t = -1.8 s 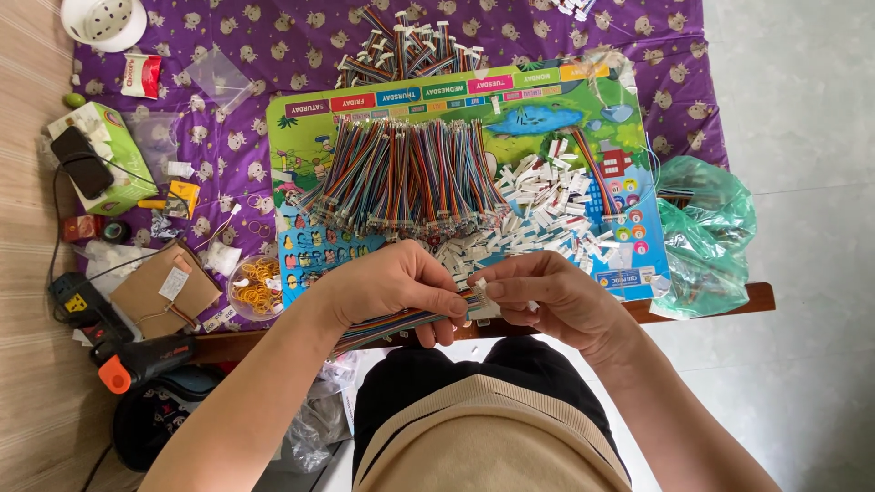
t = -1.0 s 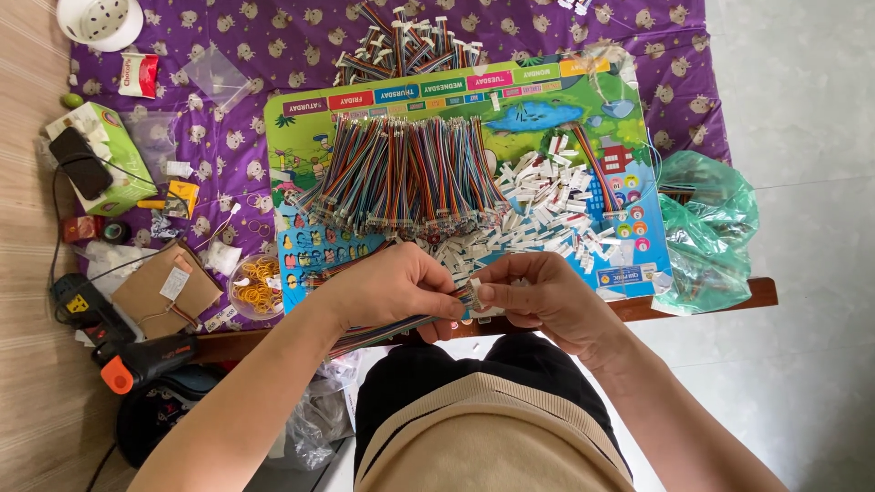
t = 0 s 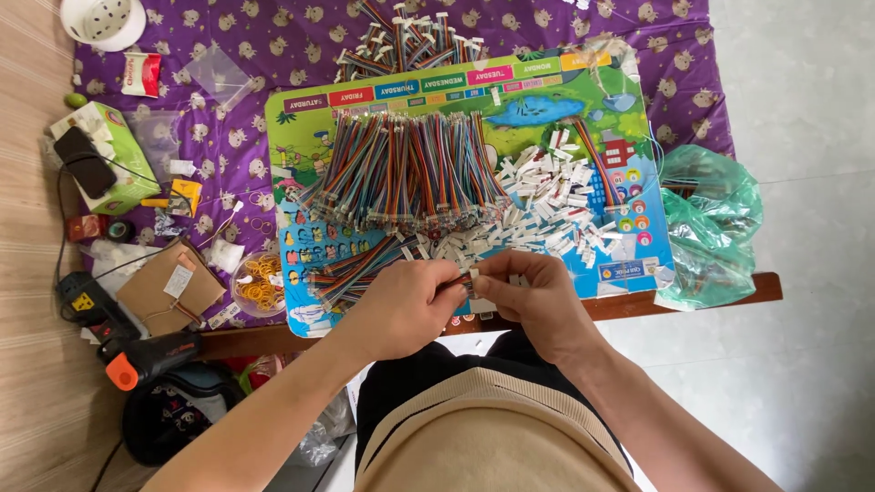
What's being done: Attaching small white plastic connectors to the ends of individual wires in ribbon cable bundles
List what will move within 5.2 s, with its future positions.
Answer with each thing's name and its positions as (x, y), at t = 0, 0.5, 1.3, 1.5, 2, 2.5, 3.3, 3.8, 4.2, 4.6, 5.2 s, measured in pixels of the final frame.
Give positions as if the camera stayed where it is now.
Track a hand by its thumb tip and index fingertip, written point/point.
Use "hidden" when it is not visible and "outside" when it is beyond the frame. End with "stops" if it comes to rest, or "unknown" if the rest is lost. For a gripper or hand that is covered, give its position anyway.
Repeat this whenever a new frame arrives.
multicolored ribbon cable: (396, 312) (374, 282) hidden hidden hidden hidden hidden hidden hidden hidden hidden
small white plastic connector: (474, 279) (410, 279) hidden hidden hidden hidden hidden hidden hidden hidden hidden
multicolored ribbon cable: hidden hidden (445, 183) (417, 186) (454, 223) (450, 297) (440, 323) (443, 330) (445, 336) (414, 313) (410, 338)
small white plastic connector: hidden hidden hidden hidden hidden hidden hidden hidden hidden (502, 269) (476, 292)
left hand: (465, 286)/(454, 307) (421, 234)/(407, 238) (489, 246)/(491, 224) (479, 234)/(480, 221) (467, 222)/(481, 219) (484, 239)/(490, 255) (478, 282)/(475, 295) (482, 284)/(490, 280) (483, 283)/(488, 289) (453, 262)/(464, 266) (469, 307)/(473, 311)
right hand: (474, 286)/(472, 277) (510, 245)/(502, 244) (479, 254)/(467, 253) (474, 250)/(461, 248) (475, 277)/(468, 289) (490, 239)/(479, 246) (490, 225)/(456, 257) (458, 242)/(444, 259) (463, 248)/(452, 249) (508, 266)/(486, 227) (479, 281)/(461, 274)

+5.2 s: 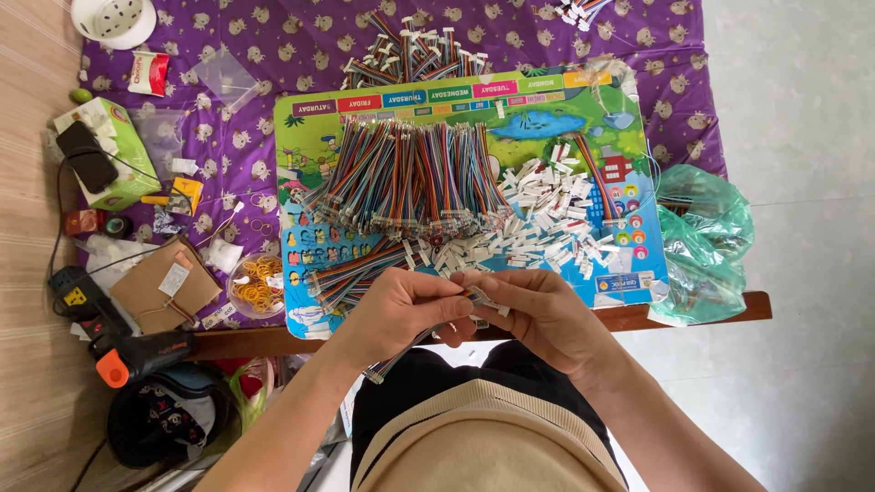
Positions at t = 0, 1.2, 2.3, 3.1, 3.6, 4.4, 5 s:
multicolored ribbon cable: (414, 336) (396, 338) (393, 335) (396, 336) (393, 340) (409, 313) (397, 300)
small white plastic connector: (480, 294) (483, 314) (481, 310) (481, 313) (480, 306) (484, 287) (469, 290)
left hand: (474, 307)/(478, 312) (471, 333)/(466, 339) (469, 326)/(467, 330) (471, 327)/(468, 333) (478, 321)/(469, 336) (478, 293)/(472, 321) (453, 292)/(436, 315)
right hand: (484, 284)/(466, 276) (494, 322)/(481, 305) (490, 314)/(476, 302) (484, 319)/(475, 308) (483, 313)/(480, 303) (487, 291)/(484, 281) (470, 291)/(469, 282)

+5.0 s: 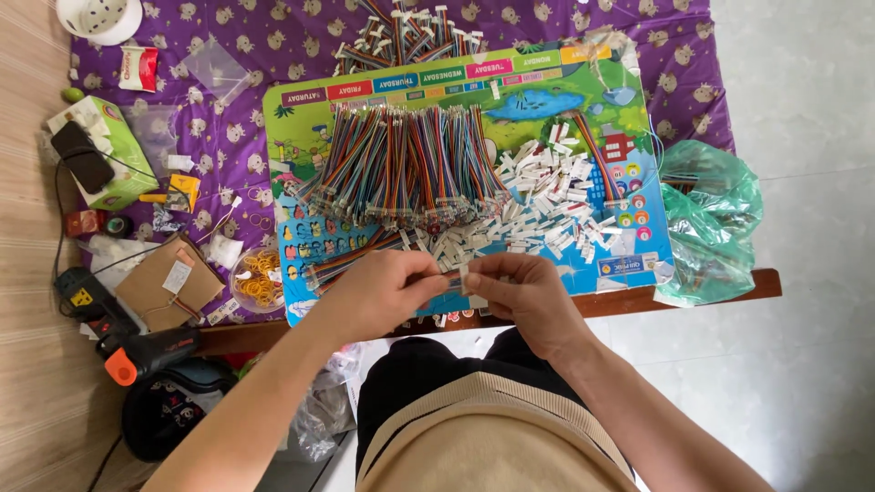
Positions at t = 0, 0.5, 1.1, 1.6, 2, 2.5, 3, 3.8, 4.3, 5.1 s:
multicolored ribbon cable: (390, 294) (326, 269) hidden hidden hidden hidden hidden hidden hidden hidden
multicolored ribbon cable: hidden hidden (458, 150) (420, 223) (458, 280) (451, 289) (447, 294) (442, 310) (411, 329) (400, 343)
small white plastic connector: hidden hidden hidden hidden hidden hidden hidden hidden (479, 272) (480, 296)
left hand: (447, 283)/(431, 307) (470, 198)/(437, 170) (451, 207)/(437, 198) (406, 168)/(419, 165) (493, 250)/(490, 261) (491, 255)/(467, 284) (492, 260)/(476, 285) (492, 268)/(475, 295) (461, 297)/(464, 306) (471, 327)/(468, 335)
right hand: (465, 281)/(464, 272) (486, 233)/(478, 245) (462, 211)/(449, 221) (456, 292)/(452, 308) (486, 203)/(474, 228) (481, 214)/(469, 247) (469, 224)/(457, 243) (459, 236)/(461, 259) (481, 283)/(468, 246) (489, 302)/(473, 291)

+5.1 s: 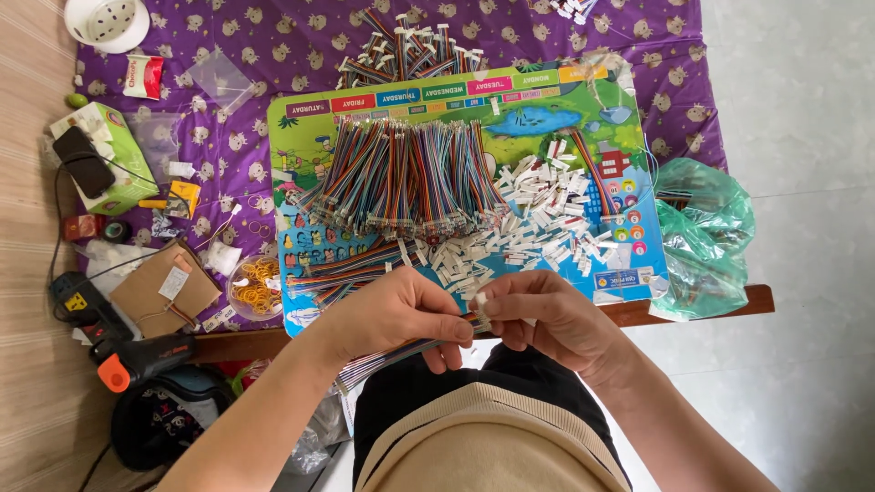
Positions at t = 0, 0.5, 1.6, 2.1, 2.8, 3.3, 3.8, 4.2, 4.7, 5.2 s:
multicolored ribbon cable: (402, 351) (398, 341) (393, 339) (390, 336) (393, 343) stops
small white plastic connector: (481, 306) (484, 313) (477, 315) (476, 307) (476, 312) (480, 321) stops
right hand: (490, 312)/(474, 301) (492, 322)/(475, 298) (488, 322)/(471, 301) (485, 314)/(467, 292) (484, 318)/(467, 297) (487, 326)/(473, 308) (488, 327)/(473, 309) (486, 321)/(475, 304) (487, 335)/(478, 313) (485, 331)/(473, 314)

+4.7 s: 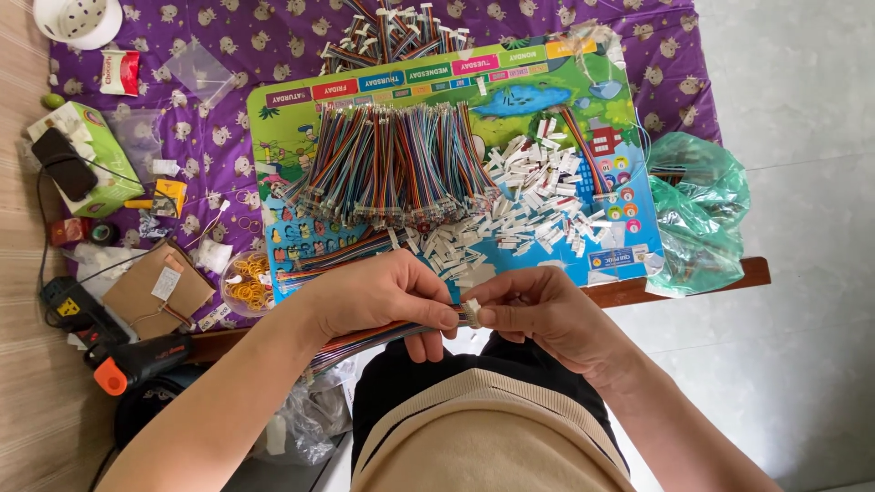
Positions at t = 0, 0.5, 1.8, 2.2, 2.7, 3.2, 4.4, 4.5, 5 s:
multicolored ribbon cable: (386, 333) (387, 339) (399, 324) (400, 330) (367, 310) (319, 283) hidden hidden hidden
small white plastic connector: (472, 312) (471, 310) (471, 294) (465, 295) (436, 300) (394, 284) hidden hidden hidden
multicolored ribbon cable: hidden hidden hidden hidden hidden hidden (430, 200) (422, 213) (454, 307)
left hand: (456, 323)/(463, 330) (457, 326)/(463, 331) (462, 299)/(453, 325) (455, 302)/(440, 317) (430, 308)/(414, 318) (438, 208)/(414, 190) (453, 215)/(468, 208) (435, 205)/(452, 205) (499, 268)/(492, 282)
right hand: (478, 321)/(468, 299) (476, 317)/(464, 301) (470, 303)/(468, 295) (464, 303)/(464, 296) (447, 311)/(445, 296) (472, 248)/(465, 245) (450, 277)/(447, 288) (457, 285)/(453, 296) (480, 225)/(481, 244)

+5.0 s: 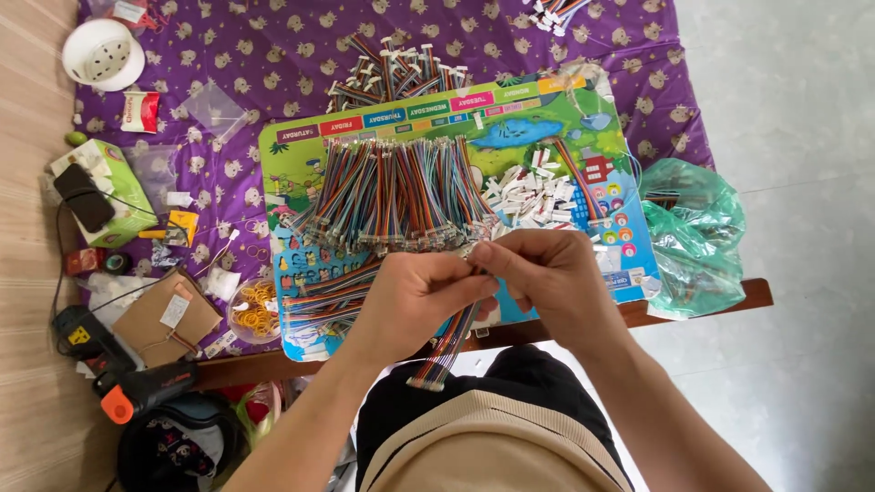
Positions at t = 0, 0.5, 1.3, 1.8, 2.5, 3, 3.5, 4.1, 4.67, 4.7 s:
multicolored ribbon cable: (454, 325) (445, 327) (434, 369) (435, 377) (409, 362) (407, 358) (405, 355) (407, 363) (408, 347) (407, 347)
small white plastic connector: hidden hidden (487, 300) (483, 328) (490, 339) (488, 334) (485, 333) (478, 339) (473, 320) (474, 317)
left hand: (496, 288)/(489, 302) (482, 294)/(485, 299) (482, 350)/(491, 353) (489, 369)/(497, 371) (477, 365)/(473, 367) (473, 362)/(472, 358) (472, 358)/(473, 358) (470, 357)/(470, 365) (469, 328)/(459, 357) (468, 323)/(458, 351)
right hand: (477, 248)/(479, 266) (482, 260)/(464, 269) (492, 316)/(481, 262) (492, 349)/(469, 303) (501, 344)/(485, 329) (499, 335)/(481, 321) (494, 340)/(481, 321) (476, 352)/(472, 337) (471, 329)/(469, 319) (472, 326)/(471, 316)

